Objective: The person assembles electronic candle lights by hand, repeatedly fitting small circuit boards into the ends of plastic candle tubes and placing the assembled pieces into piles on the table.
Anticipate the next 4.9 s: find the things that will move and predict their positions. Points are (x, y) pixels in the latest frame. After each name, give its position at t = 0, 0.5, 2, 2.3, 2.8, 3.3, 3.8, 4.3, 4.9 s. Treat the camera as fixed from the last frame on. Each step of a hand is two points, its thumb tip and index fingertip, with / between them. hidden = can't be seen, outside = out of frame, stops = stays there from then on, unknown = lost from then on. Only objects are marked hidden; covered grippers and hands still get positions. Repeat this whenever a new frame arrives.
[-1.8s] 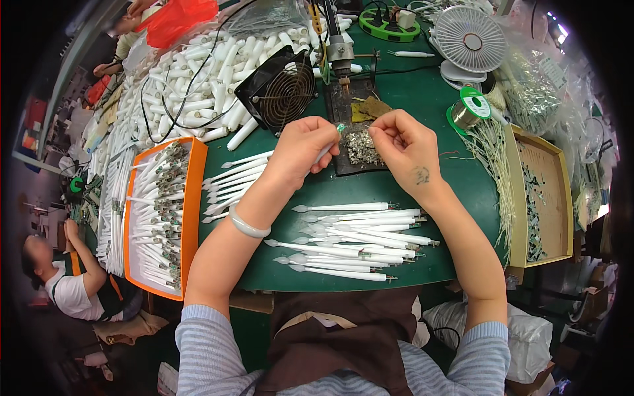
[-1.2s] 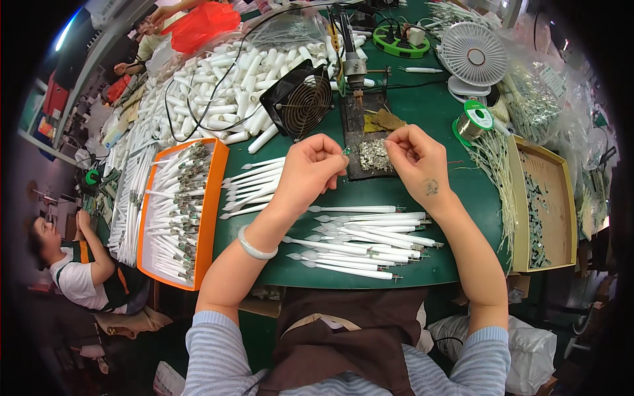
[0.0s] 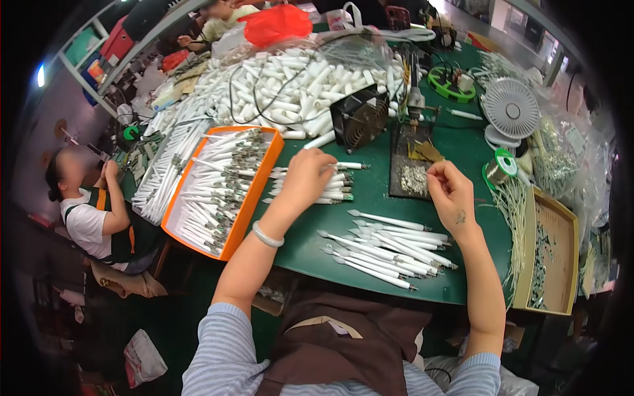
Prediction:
white electronic candle: (389, 221) (389, 221) (389, 221) (389, 221) (403, 202) (396, 194) (394, 198) (391, 194) (387, 177)
thin solder wire: (428, 173) (425, 176) (428, 188) (434, 217) (431, 189) (423, 192) (420, 194) (417, 189) (418, 170)
left hand: (330, 171)/(331, 163) outside (424, 170)/(441, 59) (415, 213)/(416, 207) (410, 203)/(406, 198) (409, 198)/(409, 197) (409, 204)/(408, 202) (405, 198)/(405, 201) (403, 167)/(403, 170)
right hand: (431, 176)/(432, 177) (428, 180)/(429, 179) (431, 195)/(432, 192) (434, 229)/(437, 226) (433, 194)/(434, 195) (426, 196)/(426, 190) (424, 202)/(426, 196) (420, 194)/(423, 190) (419, 172)/(422, 173)

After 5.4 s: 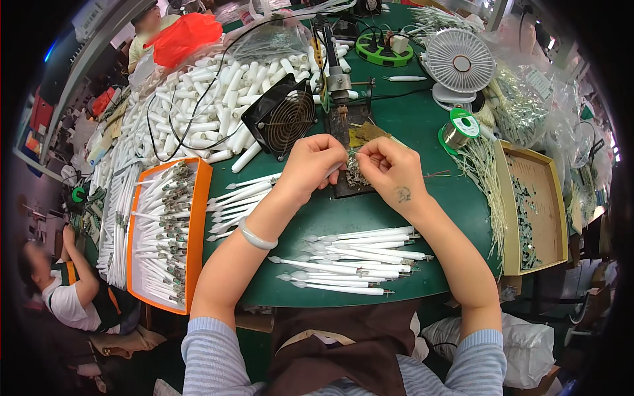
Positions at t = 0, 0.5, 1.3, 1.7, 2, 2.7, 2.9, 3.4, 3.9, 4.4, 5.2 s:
white electronic candle: (329, 173) (328, 178) (330, 178) (328, 177) (327, 176) (326, 176) (324, 180) (269, 181) stops
white electronic candle: hidden hidden hidden hidden hidden (367, 233) (367, 233) (367, 233) (367, 233) (374, 216) (349, 204)
thin solder wire: (359, 153) (361, 157) (362, 155) (357, 155) (356, 155) (364, 151) (367, 152) (404, 179) (404, 180) (403, 179) (380, 185)
left hand: (343, 154)/(344, 157) (344, 163)/(343, 167) (349, 162)/(346, 166) (343, 157)/(342, 159) (345, 156)/(341, 158) (340, 155)/(337, 157) (340, 160)/(336, 162) (275, 192)/(275, 182) (369, 222)/(371, 209) (375, 218)/(372, 213) (363, 193)/(364, 195)
right hand: (361, 157)/(365, 155) (364, 161)/(365, 153) (359, 161)/(362, 161) (360, 159)/(361, 157) (361, 160)/(363, 157) (368, 156)/(370, 154) (372, 154)/(374, 153) (422, 229)/(419, 217) (418, 218)/(419, 212) (417, 223)/(415, 215) (386, 191)/(386, 182)

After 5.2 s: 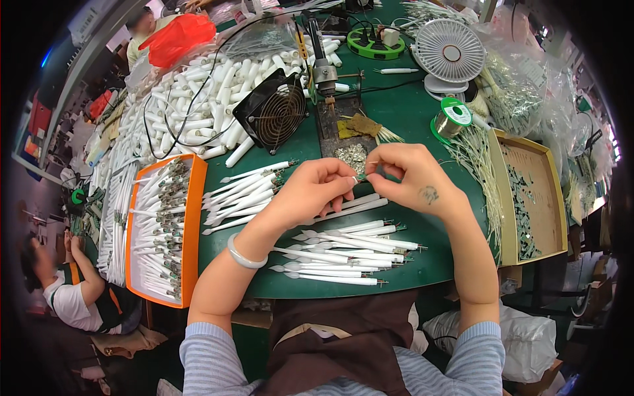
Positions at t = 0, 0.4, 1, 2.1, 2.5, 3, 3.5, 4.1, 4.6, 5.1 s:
white electronic candle: (335, 189) (332, 189) (332, 189) (330, 190) (325, 190) (317, 177) (314, 167) (316, 177) (319, 176) (315, 172)
thin solder wire: (371, 173) (365, 176) (365, 175) (360, 181) (359, 168) (351, 153) (347, 144) (351, 148) (352, 147) (347, 145)
left hand: (353, 182)/(355, 184) (353, 180)/(355, 183) (353, 177)/(354, 181) (350, 187)/(348, 191) (344, 178)/(344, 183) (333, 155)/(334, 161) (334, 143)/(332, 149) (336, 152)/(335, 157) (340, 154)/(336, 159) (335, 145)/(333, 151)
right hand: (376, 179)/(376, 171) (371, 179)/(369, 171) (374, 178)/(371, 170) (368, 187)/(367, 178) (364, 173)/(368, 167) (353, 158)/(358, 157) (350, 147)/(355, 144) (353, 156)/(352, 146) (350, 152)/(352, 149) (351, 150)/(354, 148)

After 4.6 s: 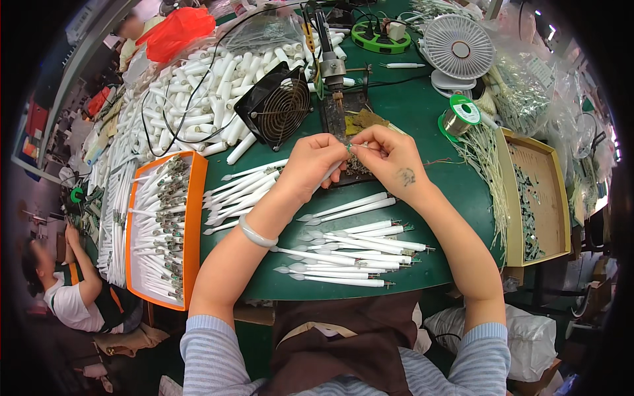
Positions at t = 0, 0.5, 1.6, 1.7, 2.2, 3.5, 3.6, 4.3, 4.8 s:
white electronic candle: (326, 175) (322, 171) (319, 172) (319, 171) (318, 176) (261, 169) stops
white electronic candle: (345, 206) (345, 206) (345, 206) (345, 206) (345, 206) (344, 195) (339, 193) (334, 198) (329, 195)
thin solder wire: (359, 145) (354, 143) (360, 141) (360, 140) (372, 138) (374, 175) (373, 169) (366, 181) (362, 182)
left hand: (346, 152)/(342, 157) (341, 142)/(340, 149) (337, 144)/(334, 149) (338, 144)/(334, 150) (339, 151)/(336, 152) (354, 193)/(347, 184) (351, 193)/(344, 186) (352, 194)/(351, 189) (348, 187)/(350, 186)
right hand: (357, 150)/(359, 146) (358, 148)/(362, 146) (364, 143)/(368, 142) (365, 143)/(369, 142) (375, 141)/(378, 143) (380, 187)/(376, 179) (380, 183)/(376, 172) (371, 187)/(372, 180) (369, 189)/(366, 180)

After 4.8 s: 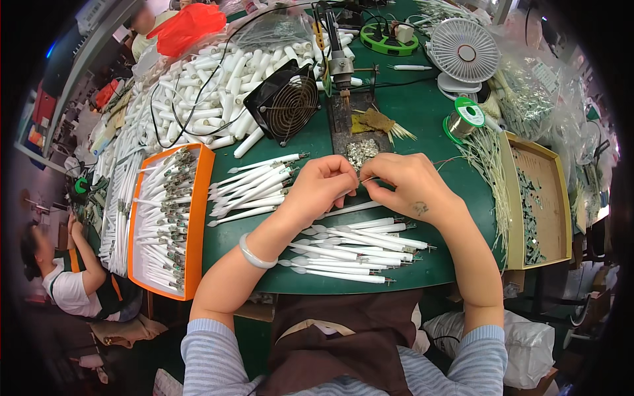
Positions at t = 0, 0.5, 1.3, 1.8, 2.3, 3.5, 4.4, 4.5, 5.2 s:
white electronic candle: (334, 189) (333, 190) (328, 173) (329, 164) (329, 161) (331, 165) (328, 161) (328, 161) (323, 160)
thin solder wire: (367, 178) (365, 180) (368, 151) (362, 141) (361, 138) (365, 143) (360, 138) (361, 138) (367, 135)
left hand: (353, 182)/(354, 182) (354, 183)/(355, 182) (347, 159)/(349, 160) (345, 142)/(346, 143) (347, 138)/(346, 141) (354, 150)/(348, 152) (346, 140)/(345, 141) (346, 139)/(345, 140) (339, 139)/(337, 140)
right hand: (373, 185)/(370, 176) (372, 185)/(370, 177) (370, 153)/(375, 154) (365, 143)/(371, 145) (365, 143)/(370, 142) (362, 148)/(365, 147) (364, 142)/(367, 142) unknown

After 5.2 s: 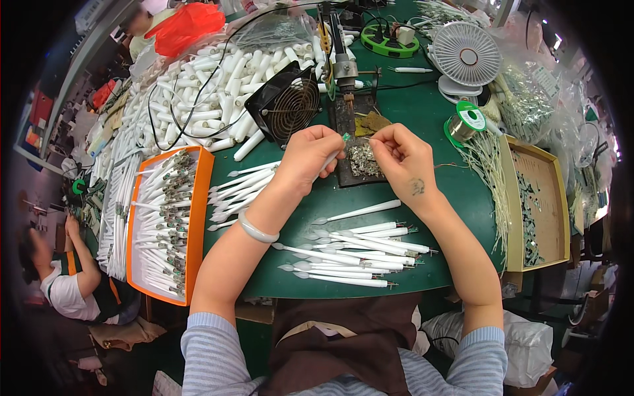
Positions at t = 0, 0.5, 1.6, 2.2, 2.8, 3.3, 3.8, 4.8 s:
white electronic candle: (325, 164) (312, 188) (268, 167) stops
white electronic candle: (360, 211) (360, 211) (340, 192) (334, 188) stops
thin solder wire: (369, 140) (386, 156) (380, 166) (368, 176) stops
left hand: (341, 143)/(338, 144) (334, 175)/(331, 173) (370, 185)/(367, 181) (358, 183)/(361, 182) (357, 190)/(358, 188) (351, 185)/(356, 188) (353, 191)/(353, 194) (354, 184)/(352, 178)
right hand: (373, 143)/(376, 143) (393, 158)/(394, 156) (385, 177)/(385, 172) (371, 183)/(367, 171) (367, 183)/(366, 174) stops

